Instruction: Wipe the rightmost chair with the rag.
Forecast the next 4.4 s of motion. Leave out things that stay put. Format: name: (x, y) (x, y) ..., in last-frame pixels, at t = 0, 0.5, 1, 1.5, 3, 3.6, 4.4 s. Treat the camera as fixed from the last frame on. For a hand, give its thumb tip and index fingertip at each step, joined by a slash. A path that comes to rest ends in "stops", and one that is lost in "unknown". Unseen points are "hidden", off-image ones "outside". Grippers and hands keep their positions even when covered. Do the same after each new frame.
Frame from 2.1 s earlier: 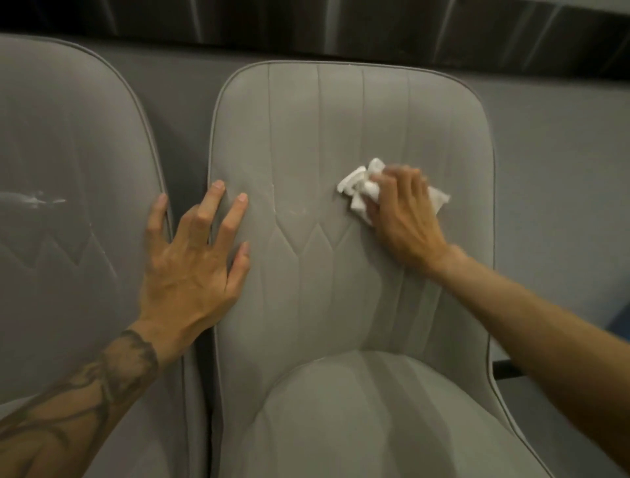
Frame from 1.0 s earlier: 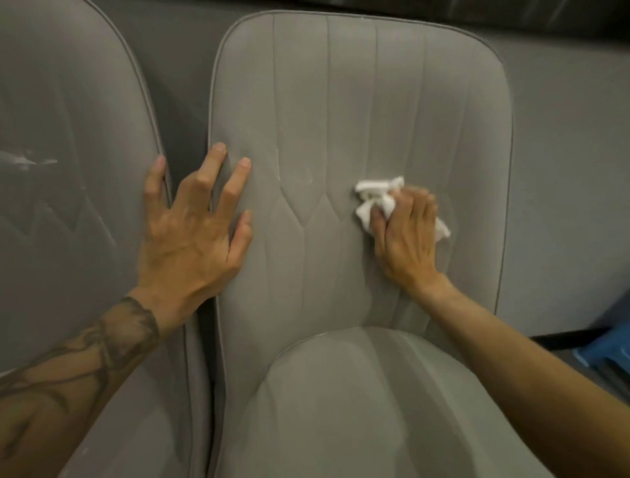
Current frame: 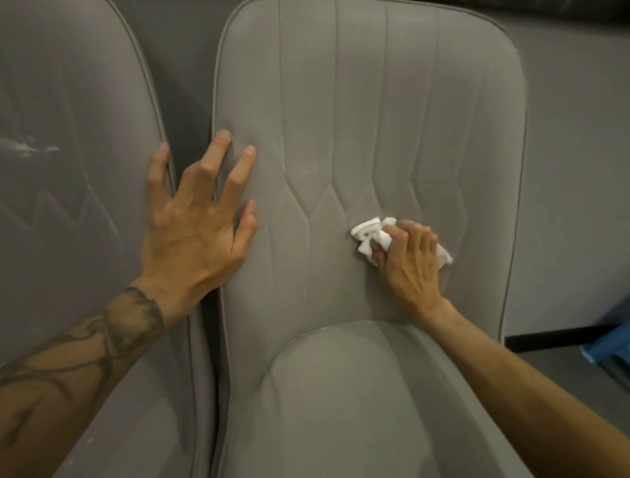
crumpled white rag: (377, 238) (392, 100) (339, 89) (306, 95) (264, 166) (273, 94) (275, 220)
left hand: (242, 198)/(234, 144) (243, 199)/(235, 145) (244, 199)/(237, 146) (244, 199)/(236, 146) (227, 199)/(214, 158) (241, 218)/(215, 162) (232, 213)/(213, 163)
right hand: (380, 236)/(390, 224) (400, 101)/(413, 108) (338, 99)/(356, 94) (309, 98)/(326, 97) (267, 164)/(280, 158) (273, 102)/(288, 90) (272, 221)/(282, 216)

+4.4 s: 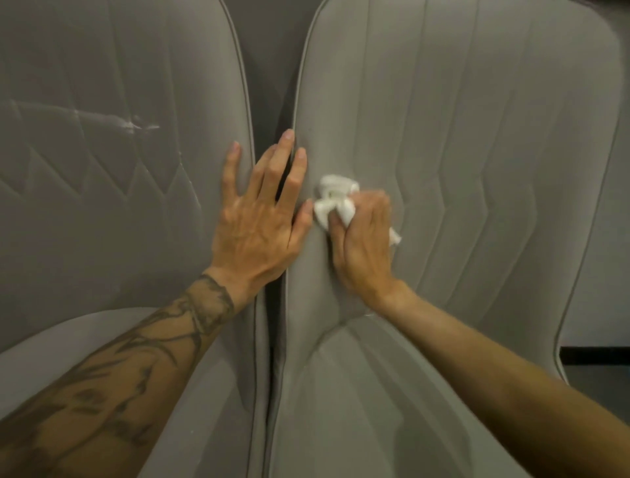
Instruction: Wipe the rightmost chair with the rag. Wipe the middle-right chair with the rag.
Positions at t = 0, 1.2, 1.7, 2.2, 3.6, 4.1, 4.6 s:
crumpled white rag: (340, 204) (339, 7) (264, 242) (184, 371) (156, 369) (174, 353) (127, 353)
left hand: (304, 195)/(292, 146) (306, 198)/(291, 146) (268, 314)/(265, 273) (66, 444)/(90, 387) outside outside outside
right hand: (338, 206)/(346, 201) (347, 24)/(359, 36) (273, 248)/(288, 250) (193, 376)/(216, 383) (151, 376)/(177, 376) (175, 355)/(201, 355) (116, 362)/(147, 359)

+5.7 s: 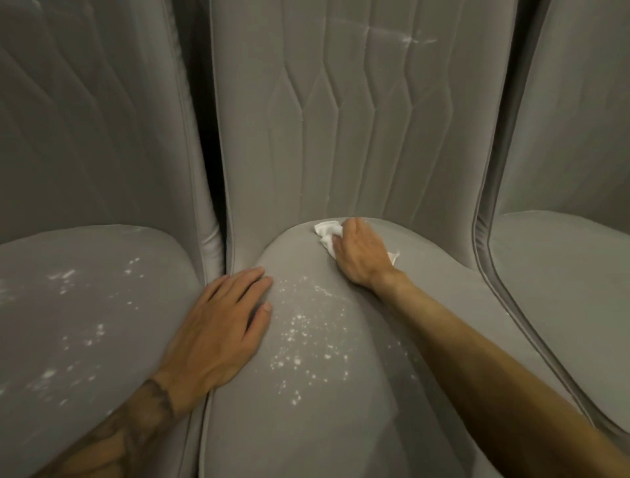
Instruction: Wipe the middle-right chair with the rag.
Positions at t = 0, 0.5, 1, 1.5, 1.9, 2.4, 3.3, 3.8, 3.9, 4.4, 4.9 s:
crumpled white rag: (331, 235) (307, 240) (258, 279) (261, 277) (307, 263) (362, 264) (413, 293) (456, 304) (464, 282) (470, 296) (477, 320)
left hand: (264, 305)/(268, 281) (244, 314)/(241, 291) (236, 311)/(242, 282) (236, 312)/(240, 292) (239, 317)/(239, 309) (241, 317)/(238, 306) (243, 318)/(237, 311) (241, 316)/(237, 306) (240, 317)/(236, 306) (242, 315)/(239, 304) (240, 314)/(244, 293)
right hand: (335, 232)/(346, 233) (312, 242)/(323, 240) (263, 285)/(271, 277) (269, 274)/(277, 270) (316, 262)/(323, 257) (369, 263)/(377, 263) (420, 296)/(425, 297) (464, 307)/(470, 316) (470, 284)/(475, 291) (479, 299)/(485, 308) (486, 325)/(494, 337)

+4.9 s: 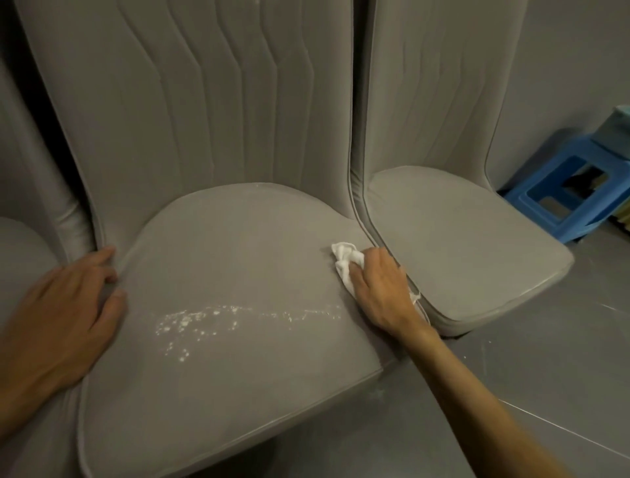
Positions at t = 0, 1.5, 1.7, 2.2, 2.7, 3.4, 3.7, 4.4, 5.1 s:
crumpled white rag: (349, 260) (236, 278) (191, 283) (155, 304) (118, 268) (147, 379) (132, 407) (213, 355) (93, 324)
left hand: (116, 293)/(122, 272) (92, 330)/(88, 300) (93, 330)/(92, 301) (85, 329)/(91, 299) (80, 333)/(89, 299) (79, 334)/(88, 303) (83, 336)/(90, 303) (72, 341)/(78, 308) (49, 358)/(71, 327)
right hand: (356, 262)/(363, 272) (239, 282)/(255, 280) (195, 287)/(212, 286) (161, 303)/(178, 297) (125, 264)/(138, 257) (152, 370)/(156, 363) (144, 409)/(149, 392) (222, 361)/(232, 353) (92, 314)/(107, 301)

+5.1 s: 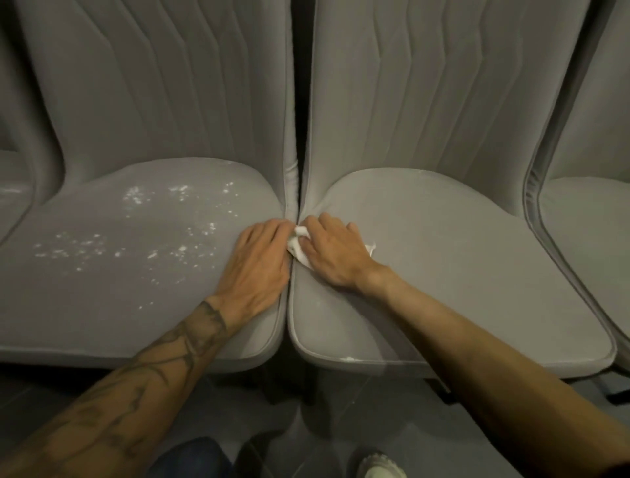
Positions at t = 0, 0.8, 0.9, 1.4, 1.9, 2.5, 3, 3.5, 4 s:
crumpled white rag: (299, 244) (331, 344) (375, 340) (366, 326) (446, 327) (542, 309) (496, 309) (332, 325) (350, 270)
left hand: (285, 254)/(287, 243) (291, 250)/(287, 242) (290, 251)/(286, 243) (301, 258)/(291, 245) (318, 276)/(311, 255) (315, 275)/(309, 251) (308, 273)/(303, 250) (302, 268)/(303, 252) (308, 264)/(308, 254)
right hand: (303, 237)/(308, 233) (341, 348)/(342, 336) (382, 347)/(381, 336) (376, 332)/(384, 326) (452, 335)/(462, 334) (555, 313)/(560, 316) (508, 315)/(513, 320) (338, 331)/(345, 331) (355, 274)/(360, 271)

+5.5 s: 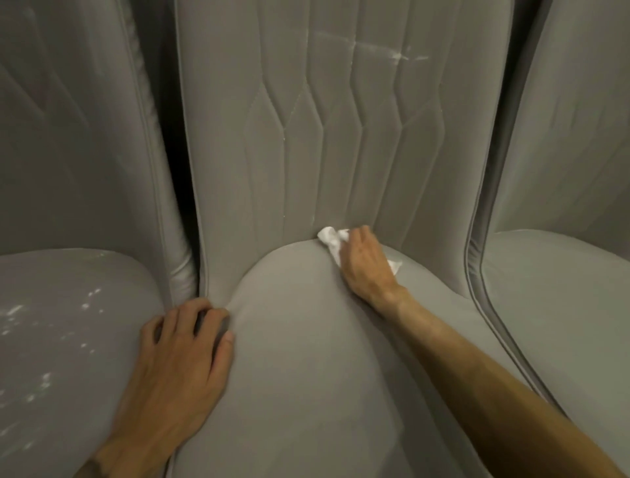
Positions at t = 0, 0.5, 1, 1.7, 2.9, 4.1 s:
crumpled white rag: (337, 241) (294, 249) (271, 258) (266, 260) (367, 79) outside
left hand: (223, 339)/(222, 325) (224, 337)/(222, 322) (222, 336)/(221, 322) (222, 336)/(220, 325) (232, 139)/(229, 87) (237, 82)/(228, 12)
right hand: (338, 242)/(336, 239) (291, 253)/(296, 246) (271, 259)/(274, 256) (271, 256)/(275, 254) (379, 87)/(389, 60) outside

